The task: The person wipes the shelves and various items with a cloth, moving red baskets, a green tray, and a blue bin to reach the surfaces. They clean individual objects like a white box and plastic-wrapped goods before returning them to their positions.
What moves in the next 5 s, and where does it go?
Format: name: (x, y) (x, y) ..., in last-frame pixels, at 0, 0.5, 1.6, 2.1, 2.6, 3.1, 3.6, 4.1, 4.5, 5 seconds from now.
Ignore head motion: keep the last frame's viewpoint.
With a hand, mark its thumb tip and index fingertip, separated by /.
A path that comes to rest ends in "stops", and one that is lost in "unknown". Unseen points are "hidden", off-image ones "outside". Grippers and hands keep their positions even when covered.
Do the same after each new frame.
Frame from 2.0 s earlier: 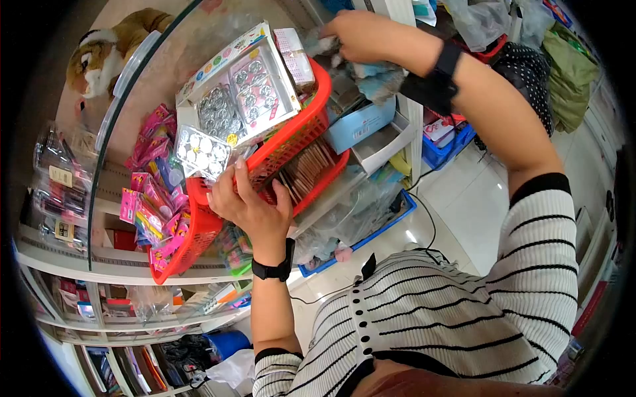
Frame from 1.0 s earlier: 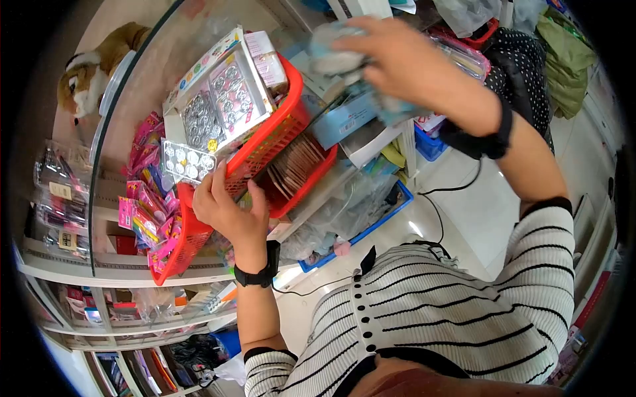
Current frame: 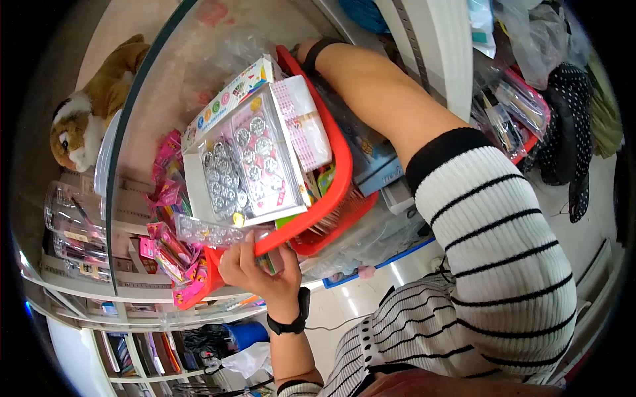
blue and grey cloth: hidden hidden (452, 165) (454, 202) (339, 285) (246, 163) (238, 163) (230, 163) (225, 163) (246, 244)
red basket with white box of metal puzzles: (266, 159) (268, 162) (270, 158) (319, 107) stops
left hand: (277, 242)/(248, 233) (284, 235)/(249, 231) (280, 239)/(259, 247) (345, 182)/(325, 179) (283, 292)/(248, 294) (294, 321)/(290, 318) (311, 340)/(311, 337) (314, 337)/(315, 334) (325, 336)/(325, 332) (327, 331)/(330, 329)
right hand: (297, 59)/(299, 53) (293, 67)/(294, 54) (482, 168)/(447, 146) (483, 206)/(447, 182) (370, 287)/(319, 282) (265, 184)/(264, 174) (262, 122)/(266, 121) (234, 138)/(233, 133) (241, 172)/(228, 171) (276, 249)/(259, 255)

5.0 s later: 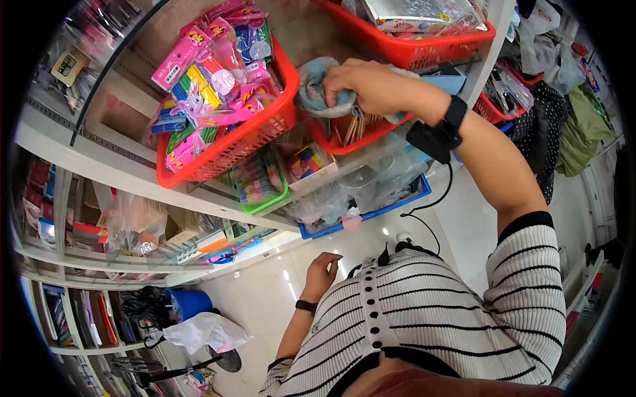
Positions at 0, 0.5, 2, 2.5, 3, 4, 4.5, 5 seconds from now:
blue and grey cloth: (323, 87) (382, 84) (277, 34) (290, 60) (283, 26) (313, 86) (342, 139) (294, 82)
left hand: (336, 262)/(340, 258) (327, 275)/(330, 271) (339, 280)/(336, 275) (334, 253)/(336, 247) (341, 274)/(337, 268) (345, 266)/(346, 259) (345, 270)/(346, 264) (352, 291)/(347, 282)
right hand: (360, 99)/(336, 103) (425, 102)/(392, 79) (284, 43)/(275, 35) (303, 66)/(297, 59) (268, 42)/(268, 35) (339, 90)/(316, 86) (355, 142)/(342, 130) (318, 76)/(307, 77)

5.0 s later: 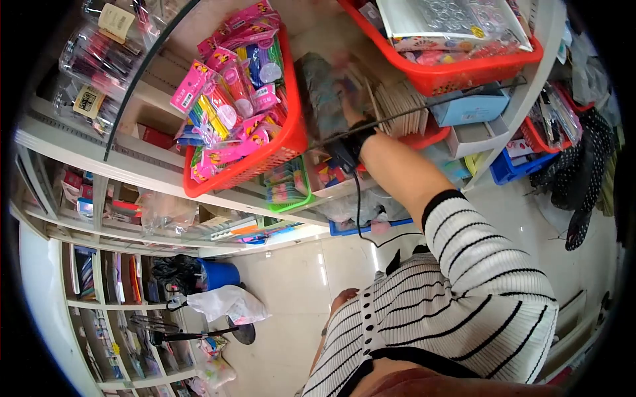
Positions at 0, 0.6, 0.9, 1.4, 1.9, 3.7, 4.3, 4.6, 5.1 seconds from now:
blue and grey cloth: (321, 91) (309, 87) (335, 48) (330, 52) (337, 48) (418, 127) (409, 148) (355, 84) (322, 23)
right hand: (346, 86)/(336, 85) (312, 77)/(312, 76) (344, 60)/(343, 57) (332, 63)/(332, 57) (349, 52)/(352, 48) (441, 111)/(410, 117) (438, 132)/(417, 109) (343, 96)/(341, 89) (311, 44)/(313, 38)

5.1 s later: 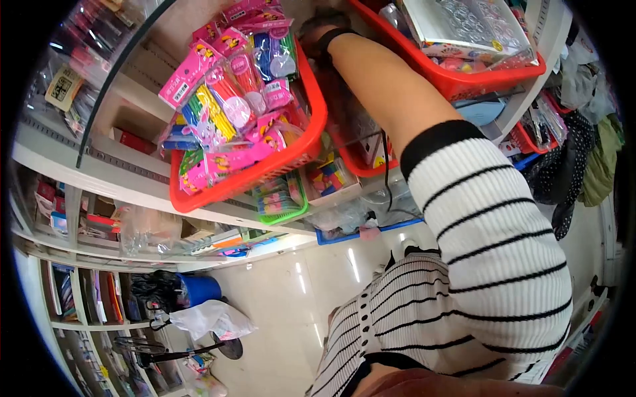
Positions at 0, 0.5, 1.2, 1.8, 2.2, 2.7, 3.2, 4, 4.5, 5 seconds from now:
blue and grey cloth: (324, 22) (325, 17) (325, 19) (343, 26) (329, 12) (326, 52) (412, 139) (512, 101) (469, 91) (542, 80)
red basket with white box of metal puzzles: (459, 42) (459, 42) (459, 42) (459, 42) (459, 42) (459, 42) (459, 42) (439, 36) (396, 43) (378, 46)
red basket with pink packets: (243, 109) (243, 109) (243, 109) (243, 109) (243, 109) (243, 109) (243, 109) (235, 104) (249, 107) (241, 96)
left hand: (347, 309)/(346, 305) (344, 310)/(344, 306) (336, 310)/(335, 306) (331, 298)/(329, 293) (334, 310)/(335, 308) (310, 276)/(311, 275) (223, 226)/(188, 220) (179, 192)/(182, 169) (187, 181)/(195, 159) (292, 217)/(262, 203)
right hand: (311, 43)/(311, 38) (309, 40)/(308, 36) (321, 29)/(318, 18) (320, 39)/(324, 32) (314, 35)/(309, 27) (331, 76)/(318, 76) (444, 158)/(422, 148) (520, 44)/(501, 43) (481, 35)/(464, 37) (556, 65)/(553, 58)

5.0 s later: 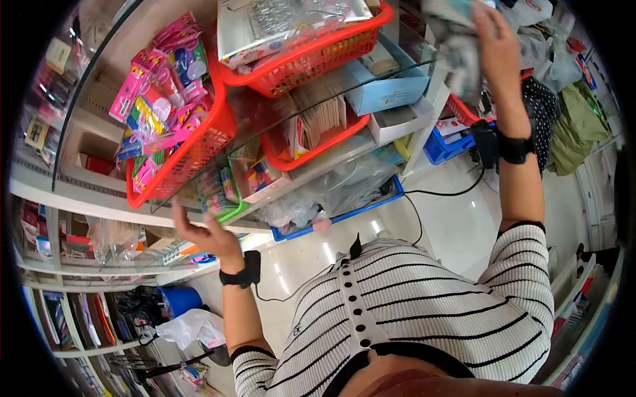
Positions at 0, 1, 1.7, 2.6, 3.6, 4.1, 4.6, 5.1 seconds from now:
blue and grey cloth: (455, 40) hidden hidden (409, 86) (350, 146) (332, 163) (315, 169) (355, 146)
left hand: (204, 211)/(179, 201) (286, 134)/(277, 122) (286, 136)/(280, 120) (285, 139)/(280, 117) (290, 231)/(286, 214) (315, 212)/(316, 199) (306, 246)/(307, 238) (301, 268)/(302, 261)
right hand: (467, 18)/(468, 14) (338, 4)/(339, 6) outside/(339, 3) (418, 85)/(416, 62) (350, 165)/(347, 153) (340, 174)/(334, 161) (318, 182)/(315, 173) (355, 162)/(353, 151)

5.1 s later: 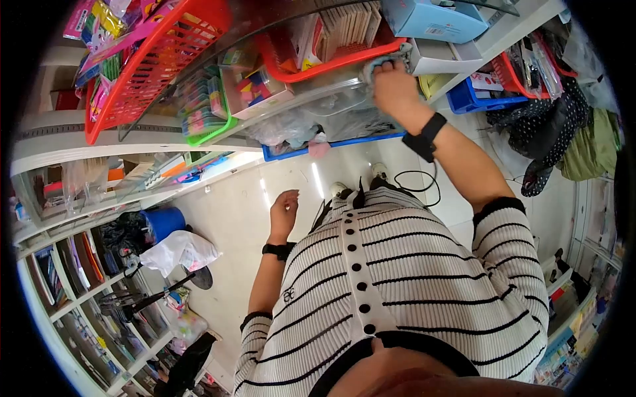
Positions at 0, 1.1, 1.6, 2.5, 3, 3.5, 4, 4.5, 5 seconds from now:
blue and grey cloth: (383, 69) (373, 72) (378, 69) (448, 119) (447, 105) (443, 99) (469, 102) (520, 40) (521, 37)
red basket with paper cards: (330, 42) (330, 42) (330, 42) (334, 37) (410, 21) stops
light blue cardboard box: (432, 18) (432, 18) (432, 18) (432, 18) (432, 18) (453, 17) (464, 14) stops
left hand: (294, 199)/(296, 192) (306, 196)/(309, 189) (329, 154)/(332, 139) (316, 68)/(325, 73) (442, 56)/(457, 35) (449, 26)/(461, 21) (448, 59)/(466, 48) (398, 100)/(411, 90) (392, 113)/(401, 105)
right hand: (379, 88)/(379, 75) (373, 94)/(372, 83) (362, 90)/(364, 81) (462, 128)/(457, 111) (456, 103)/(451, 85) (452, 98)/(448, 78) (475, 100)/(472, 82) (530, 43)/(543, 38) (525, 47)/(536, 36)

